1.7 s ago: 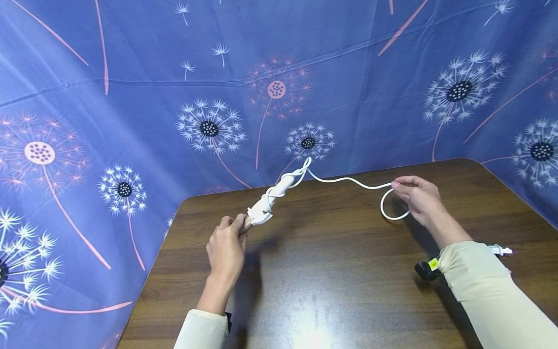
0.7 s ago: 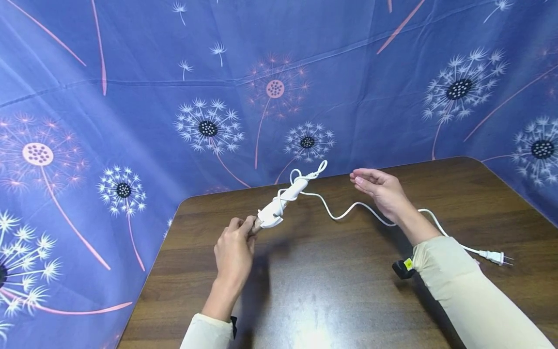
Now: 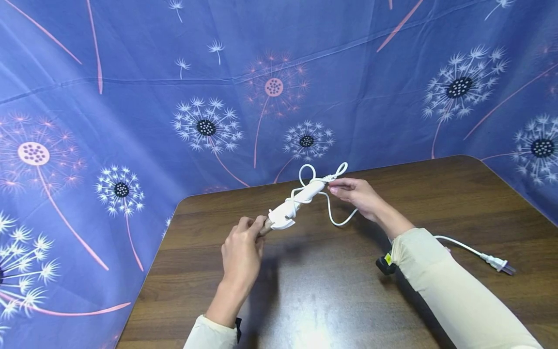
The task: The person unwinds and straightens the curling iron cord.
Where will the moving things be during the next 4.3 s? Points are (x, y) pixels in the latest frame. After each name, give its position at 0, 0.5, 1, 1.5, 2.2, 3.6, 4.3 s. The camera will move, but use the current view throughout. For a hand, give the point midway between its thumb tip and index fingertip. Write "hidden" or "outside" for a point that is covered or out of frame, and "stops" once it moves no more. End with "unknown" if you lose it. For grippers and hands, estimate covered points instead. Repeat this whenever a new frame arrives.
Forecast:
white curling iron with cord: (291, 207) (295, 207) (290, 206) (291, 214) (275, 211) (256, 219) (247, 208)
left hand: (269, 231) (273, 232) (269, 230) (269, 237) (258, 236) (233, 242) (230, 234)
right hand: (337, 188) (328, 193) (329, 195) (340, 181) (360, 161) (396, 150) (400, 161)

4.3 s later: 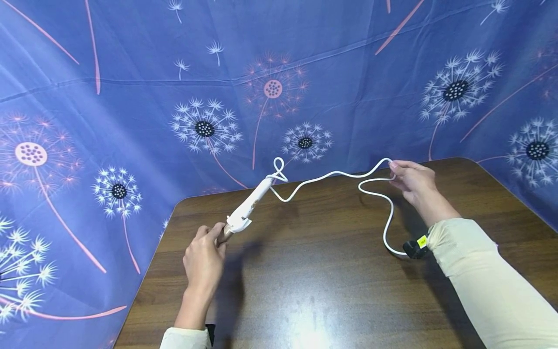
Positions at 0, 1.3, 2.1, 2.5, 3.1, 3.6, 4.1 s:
white curling iron with cord: (246, 209) (259, 203) (267, 202) (269, 203) (272, 211) (272, 223) (272, 230)
left hand: (229, 236) (243, 230) (253, 227) (254, 228) (254, 237) (254, 247) (251, 252)
right hand: (398, 162) (356, 187) (324, 211) (321, 208) (326, 189) (338, 175) (347, 164)

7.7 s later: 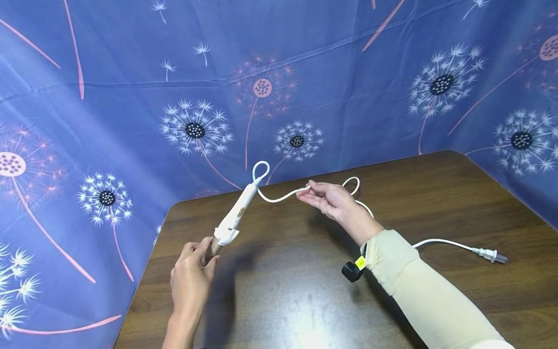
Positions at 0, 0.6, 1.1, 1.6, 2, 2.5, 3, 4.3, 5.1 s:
white curling iron with cord: (232, 220) (236, 239) (231, 248) (210, 245) (198, 241) (195, 242) (186, 241) (185, 248) (182, 250)
left hand: (219, 251) (216, 267) (205, 268) (191, 273) (182, 271) (180, 270) (174, 271) (175, 276) (171, 278)
right hand: (315, 184) (324, 167) (334, 157) (342, 159) (332, 171) (323, 186) (329, 189) (356, 188) (355, 187)

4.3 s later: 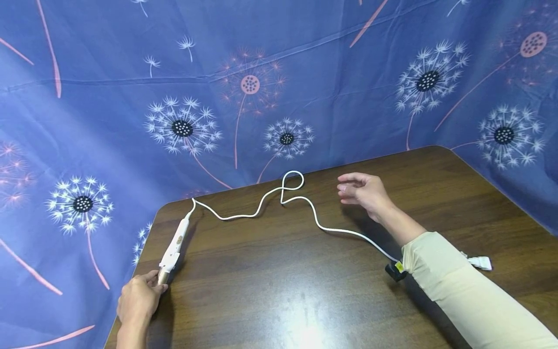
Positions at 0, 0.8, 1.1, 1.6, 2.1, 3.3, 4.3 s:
right hand: (347, 185) (346, 184) (344, 183) (342, 186) (329, 189) (309, 202) (341, 186)

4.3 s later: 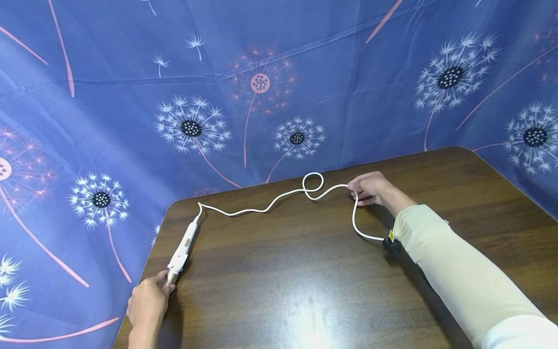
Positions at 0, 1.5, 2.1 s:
right hand: (354, 189) (399, 166) (398, 166)

